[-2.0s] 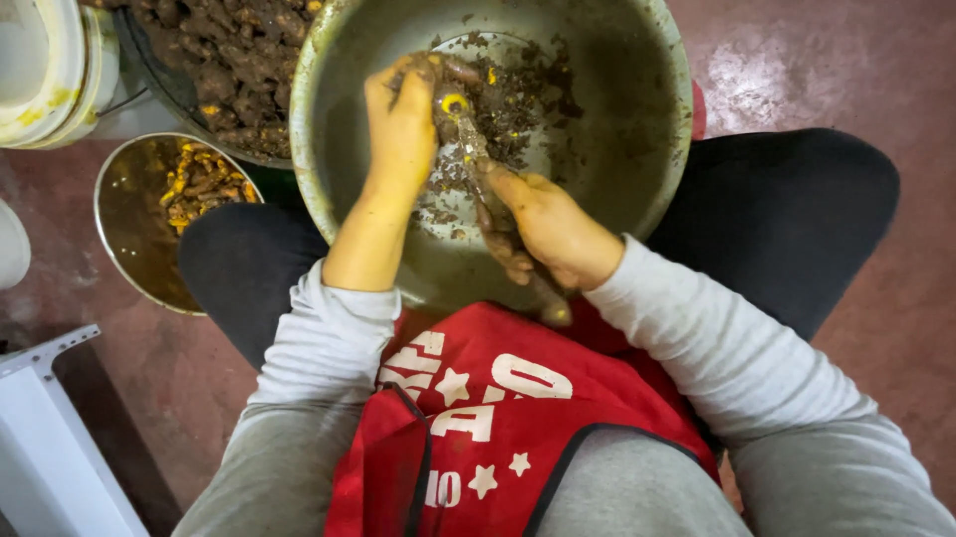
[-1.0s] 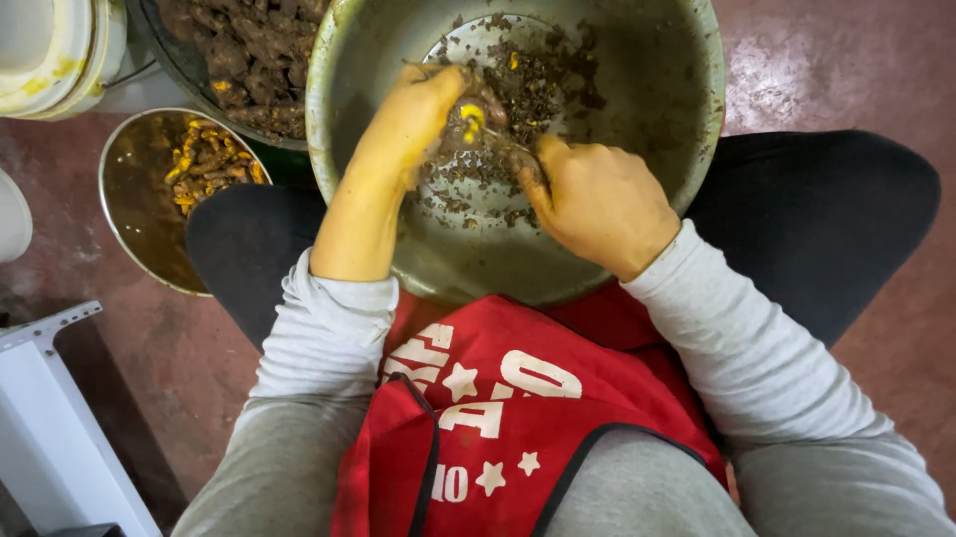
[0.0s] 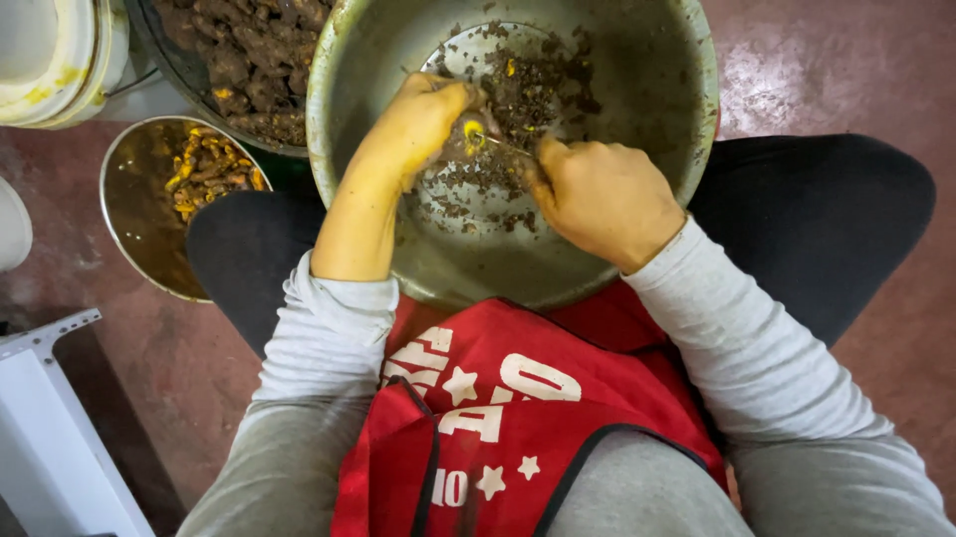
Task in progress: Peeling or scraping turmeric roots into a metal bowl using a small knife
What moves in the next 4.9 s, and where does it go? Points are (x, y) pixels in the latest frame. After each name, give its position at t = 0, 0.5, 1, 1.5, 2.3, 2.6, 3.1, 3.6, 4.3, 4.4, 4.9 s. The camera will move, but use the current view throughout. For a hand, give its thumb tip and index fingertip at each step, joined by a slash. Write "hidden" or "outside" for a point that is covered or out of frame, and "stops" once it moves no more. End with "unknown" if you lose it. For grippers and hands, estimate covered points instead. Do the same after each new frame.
muddy turmeric root: (471, 128) (460, 94) (495, 99) (502, 111) (501, 121) (502, 110) (498, 105) (498, 100) (498, 103) (495, 110) (483, 105)
small knife: (529, 154) (538, 158) (537, 103) (539, 98) (525, 124) (532, 100) (527, 107) (529, 108) (526, 105) (504, 115) (522, 100)
left hand: (478, 88)/(492, 119) (461, 33)/(486, 60) (455, 33)/(506, 62) (483, 67)/(512, 84) (478, 76)/(503, 93) (469, 74)/(492, 89) (462, 70)/(498, 91) (458, 75)/(491, 87) (469, 57)/(507, 84) (466, 63)/(498, 94) (431, 41)/(480, 63)
right hand: (523, 170)/(559, 166) (540, 171)/(571, 163) (494, 153)/(551, 102) (499, 150)/(548, 100) (503, 146)/(551, 139) (501, 143)/(547, 114) (497, 134)/(542, 131) (502, 135)/(535, 118) (496, 132)/(530, 114) (493, 135)/(523, 140) (512, 130)/(537, 124)

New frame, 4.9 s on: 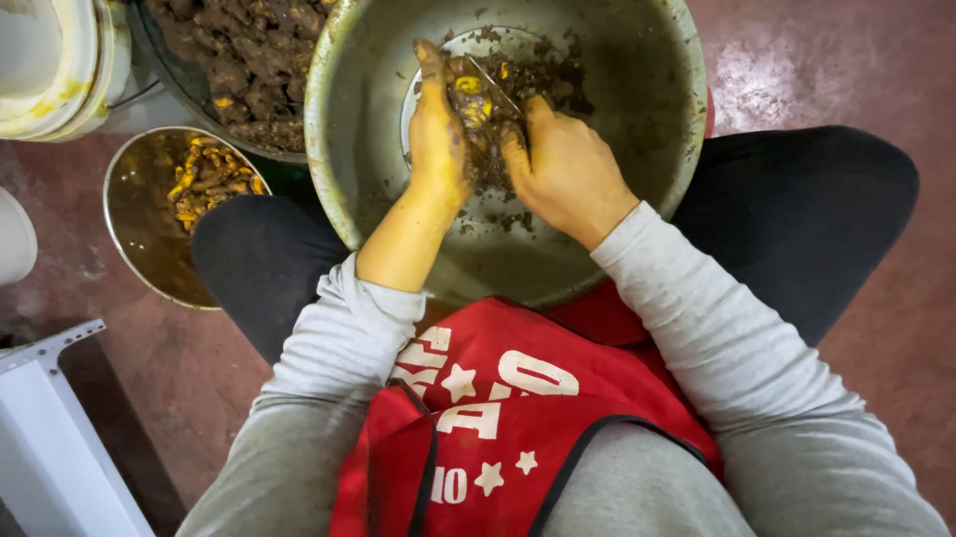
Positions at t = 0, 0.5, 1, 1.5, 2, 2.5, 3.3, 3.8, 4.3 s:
muddy turmeric root: (475, 110) (466, 121) (468, 111) (456, 118) (460, 120) (466, 119) (465, 117) (466, 108) (464, 106)
small knife: (512, 104) (499, 136) (502, 116) (479, 155) (481, 150) (520, 102) (498, 131) (506, 128) (474, 135)
left hand: (422, 50)/(471, 70) (401, 67)/(469, 95) (390, 61)/(464, 82) (409, 68)/(458, 88) (417, 66)/(464, 68) (398, 45)/(470, 70) (403, 58)/(460, 85) (387, 53)/(462, 65) (402, 59)/(445, 59)
right hand: (504, 134)/(528, 127) (502, 167)/(525, 157) (500, 148)/(526, 146) (483, 180)/(504, 167) (484, 168)/(501, 141) (498, 134)/(523, 131) (492, 158)/(516, 154) (490, 147)/(519, 148) (482, 150)/(483, 77)

